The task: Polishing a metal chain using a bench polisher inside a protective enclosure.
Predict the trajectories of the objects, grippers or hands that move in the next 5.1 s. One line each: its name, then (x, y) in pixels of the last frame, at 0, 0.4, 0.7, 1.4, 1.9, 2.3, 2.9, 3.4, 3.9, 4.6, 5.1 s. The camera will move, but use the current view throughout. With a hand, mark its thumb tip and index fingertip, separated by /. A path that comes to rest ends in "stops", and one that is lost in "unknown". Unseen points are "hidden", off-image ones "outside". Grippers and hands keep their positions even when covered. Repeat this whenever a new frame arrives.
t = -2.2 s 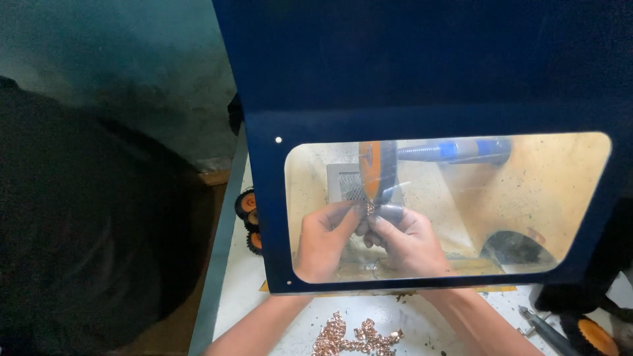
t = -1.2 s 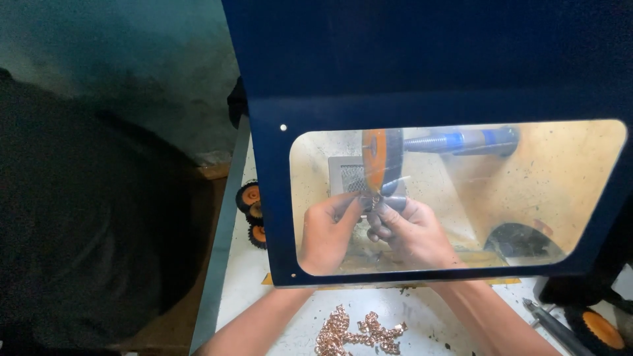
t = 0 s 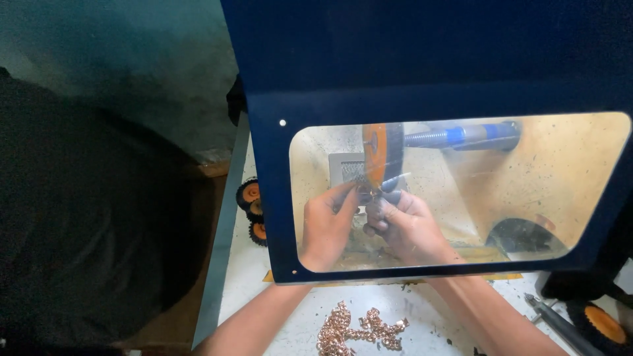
rose-gold metal chain: (374, 196) (370, 202) (377, 214) (366, 208) (371, 206) (378, 201) (375, 197) (378, 198) (372, 193) (371, 207) (362, 209)
left hand: (359, 187)/(362, 179) (354, 198)/(359, 185) (352, 197)/(373, 193) (362, 202)/(363, 194) (357, 194)/(359, 182) (370, 199)/(367, 185) (367, 196)/(371, 185) (371, 196)/(379, 187) (366, 197)/(371, 187) (368, 213)/(372, 212) (364, 210)/(372, 212)
right hand: (375, 202)/(371, 200) (376, 216)/(366, 211) (375, 233)/(360, 216) (371, 222)/(356, 210) (379, 220)/(358, 217) (375, 200)/(365, 218) (376, 197)/(370, 207) (378, 198)/(375, 209) (366, 198)/(362, 215) (372, 216)/(367, 191) (394, 208)/(373, 201)

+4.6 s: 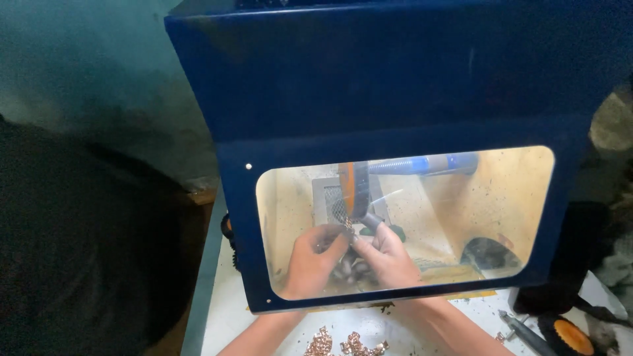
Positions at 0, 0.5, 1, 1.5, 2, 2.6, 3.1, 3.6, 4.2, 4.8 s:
left hand: (346, 235)/(352, 233) (342, 232)/(351, 234) (342, 241)/(348, 236) (349, 224)/(346, 220) (344, 211)/(346, 205) (345, 212)/(340, 205) (358, 239)/(352, 222) (354, 210)/(347, 203) stops
right hand: (349, 237)/(346, 213) (372, 228)/(353, 223) (359, 242)/(348, 221) (360, 233)/(361, 246) (360, 222)/(357, 226) (353, 221)/(357, 236) (364, 236)/(359, 240) (362, 217)/(370, 228) (360, 218)/(378, 228) (361, 217)/(380, 230)

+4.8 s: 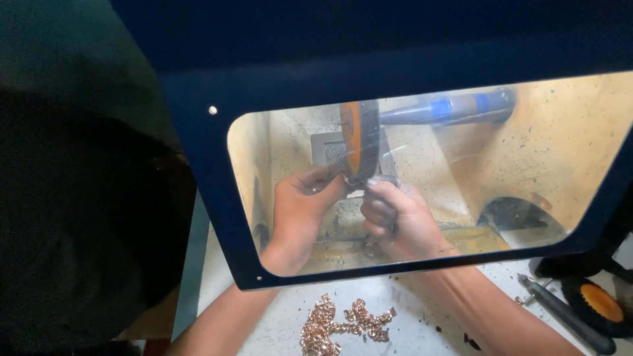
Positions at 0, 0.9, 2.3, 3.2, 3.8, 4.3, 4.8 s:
rose-gold metal chain: (357, 185) (332, 184) (357, 191) (356, 184) (355, 183) (363, 198) (364, 192)
green polishing compound block: hidden (367, 193) (369, 209) stops
left hand: (356, 173)/(348, 164) (335, 190)/(330, 172) (348, 192)/(341, 175) (352, 175)/(345, 164) (352, 173)/(343, 166) (352, 204)/(351, 190) (357, 198)/(353, 184)
right hand: (364, 181)/(387, 196) (363, 201)/(376, 176) (363, 197)/(359, 200) (363, 177)/(382, 190) (362, 177)/(382, 191) (374, 198)/(370, 209) (375, 195)/(366, 201)

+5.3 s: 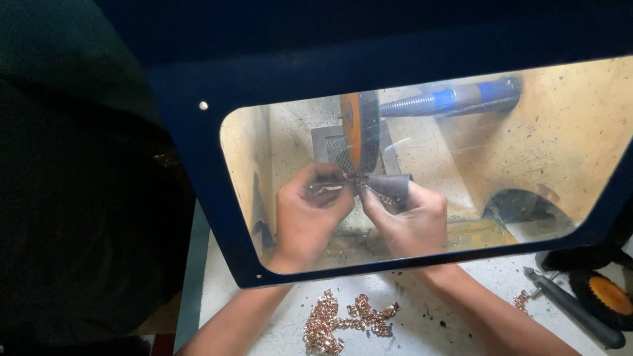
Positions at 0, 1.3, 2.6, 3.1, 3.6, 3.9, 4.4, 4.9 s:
rose-gold metal chain: (364, 185) (358, 183) (355, 177) (357, 179) (349, 195) (351, 205) (356, 180) (357, 177)
left hand: (355, 192)/(347, 173) (354, 193)/(348, 182) (350, 177)/(346, 166) (348, 181)/(346, 169) (337, 181)/(347, 179) (339, 189)/(346, 183) (351, 174)/(351, 163) (349, 172)/(347, 163)
right hand: (358, 189)/(363, 186) (358, 187)/(361, 183) (357, 178)/(357, 188) (361, 184)/(357, 188) (348, 206)/(343, 197) (342, 214)/(337, 206) (354, 182)/(353, 190) (349, 178)/(354, 196)

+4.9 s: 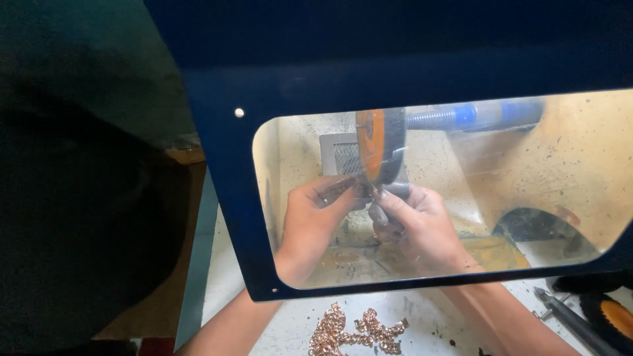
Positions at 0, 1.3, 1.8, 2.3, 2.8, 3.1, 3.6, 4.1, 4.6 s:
rose-gold metal chain: (376, 190) (380, 194) (375, 199) (371, 198) (380, 212) (381, 208) (385, 202) (373, 202) (376, 203)
left hand: (370, 185)/(366, 175) (366, 214)/(369, 195) (377, 197)/(372, 192) (370, 198)/(361, 190) (373, 225)/(367, 206) (373, 219)/(366, 203) (379, 213)/(367, 201) (372, 202)/(363, 192) (373, 207)/(365, 196)
right hand: (367, 191)/(372, 209) (384, 208)/(389, 230) (380, 199)/(380, 215) (376, 197)/(377, 214) (382, 221)/(364, 221) (382, 218)/(386, 236) (381, 208)/(387, 233) (378, 202)/(379, 214) (383, 205)/(393, 233)

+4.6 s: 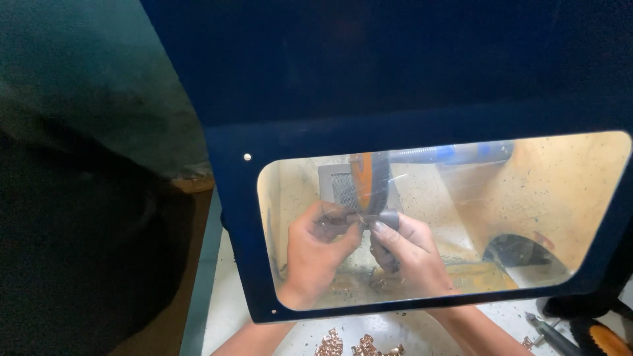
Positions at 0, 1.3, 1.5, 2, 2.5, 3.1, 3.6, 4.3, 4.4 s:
left hand: (364, 226)/(357, 216) (361, 220)/(356, 216) (360, 220)/(354, 220) (352, 218)/(350, 216) (353, 217)/(352, 213) (367, 240)/(358, 224) (359, 220)/(353, 212) (355, 220)/(351, 214) (362, 225)/(359, 217)
right hand: (374, 224)/(384, 251) (373, 225)/(363, 231) (373, 226)/(369, 239) (372, 223)/(355, 224) (371, 222)/(356, 227) (377, 241)/(362, 231) (371, 218)/(364, 235) (369, 218)/(371, 244) (372, 225)/(364, 237)

